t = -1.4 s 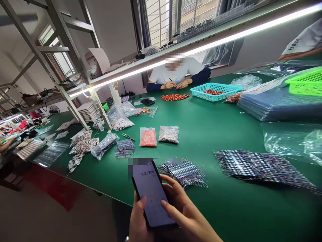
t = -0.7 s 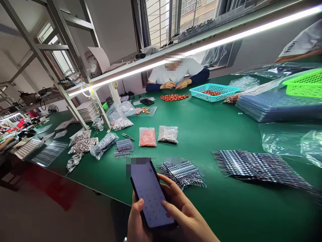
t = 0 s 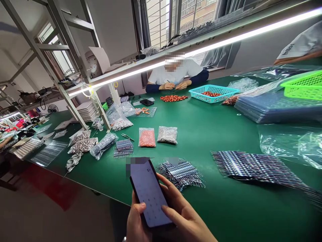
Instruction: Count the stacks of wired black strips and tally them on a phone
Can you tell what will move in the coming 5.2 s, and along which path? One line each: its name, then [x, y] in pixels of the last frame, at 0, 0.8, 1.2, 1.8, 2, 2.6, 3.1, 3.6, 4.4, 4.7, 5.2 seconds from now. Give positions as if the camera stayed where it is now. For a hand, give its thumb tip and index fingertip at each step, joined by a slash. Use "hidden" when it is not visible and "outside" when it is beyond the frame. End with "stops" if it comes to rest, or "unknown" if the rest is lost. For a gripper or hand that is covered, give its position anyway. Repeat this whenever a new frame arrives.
black smartphone: [151, 195] [150, 195] [150, 195] [150, 195] [150, 195] [150, 195] [151, 196] [151, 195] [130, 182] [125, 179] [125, 178]
left hand: [143, 203]/[145, 185] [154, 217]/[146, 188] [152, 218]/[146, 188] [152, 218]/[146, 187] [151, 219]/[145, 187] [153, 220]/[147, 186] [148, 211]/[146, 189] [148, 213]/[147, 189] unknown
right hand: [163, 200]/[157, 175] [161, 206]/[156, 176] [166, 217]/[156, 175] [166, 217]/[156, 175] [165, 216]/[156, 175] [161, 205]/[158, 175] [158, 197]/[159, 176] [160, 198]/[158, 176] [152, 170]/[149, 164] [129, 148]/[128, 145] [120, 151]/[119, 145]

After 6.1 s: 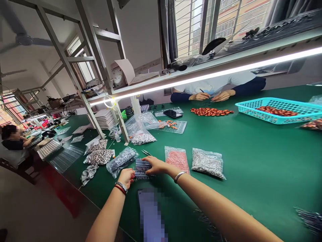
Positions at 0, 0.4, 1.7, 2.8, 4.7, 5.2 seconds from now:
thick stack of wired black strips: [214, 225] [214, 225] [243, 226] [232, 233] hidden hidden
left hand: [134, 167]/[135, 169] [135, 170]/[137, 172] [214, 210]/[208, 204] [201, 219]/[196, 201] unknown
right hand: [146, 171]/[141, 161] [151, 165]/[149, 162] [247, 219]/[236, 206] unknown

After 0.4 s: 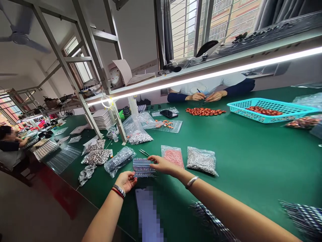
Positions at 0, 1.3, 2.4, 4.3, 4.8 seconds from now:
thick stack of wired black strips: [214, 220] [234, 219] [223, 225] hidden hidden
left hand: [133, 169]/[135, 171] [207, 205]/[201, 200] [195, 214]/[190, 197] unknown
right hand: [148, 164]/[146, 161] [238, 212]/[227, 201] unknown

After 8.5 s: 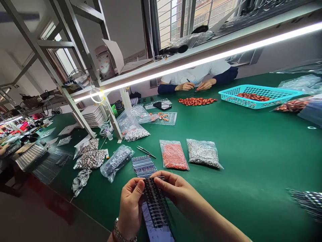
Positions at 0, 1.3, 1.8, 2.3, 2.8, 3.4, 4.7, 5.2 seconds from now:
thin stack of wired black strips: [156, 202] [168, 181] [170, 183] [176, 180] [175, 178] [122, 208] [133, 235] [133, 234]
left hand: [143, 180]/[146, 183] [137, 182]/[137, 181] unknown
right hand: [155, 179]/[151, 181] [170, 163]/[166, 164] [172, 164]/[169, 162] [178, 162]/[174, 159] [177, 160]/[173, 159] [160, 229]/[151, 225] [138, 166]/[143, 157] [142, 182]/[142, 180]

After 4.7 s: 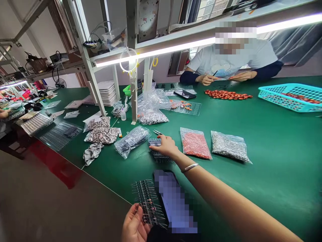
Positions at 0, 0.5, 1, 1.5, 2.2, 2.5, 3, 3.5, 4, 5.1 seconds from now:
thin stack of wired black strips: [148, 203] [147, 202] [147, 202] [153, 208] stops
left hand: [141, 205]/[141, 205] [140, 205]/[140, 204] [141, 205]/[141, 203] [145, 213]/[148, 208] stops
right hand: [151, 146]/[157, 138] [159, 159]/[158, 158] [171, 200]/[161, 193] [182, 207]/[169, 197] [181, 207]/[168, 197] [188, 213]/[175, 203] [194, 214]/[180, 204] [199, 217]/[184, 207] [195, 221]/[181, 211] [204, 220]/[189, 214]

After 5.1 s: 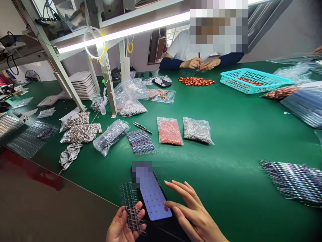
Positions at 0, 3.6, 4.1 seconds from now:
thin stack of wired black strips: [131, 206] [53, 146] hidden
left hand: [125, 212]/[126, 207] [56, 148]/[57, 149] unknown

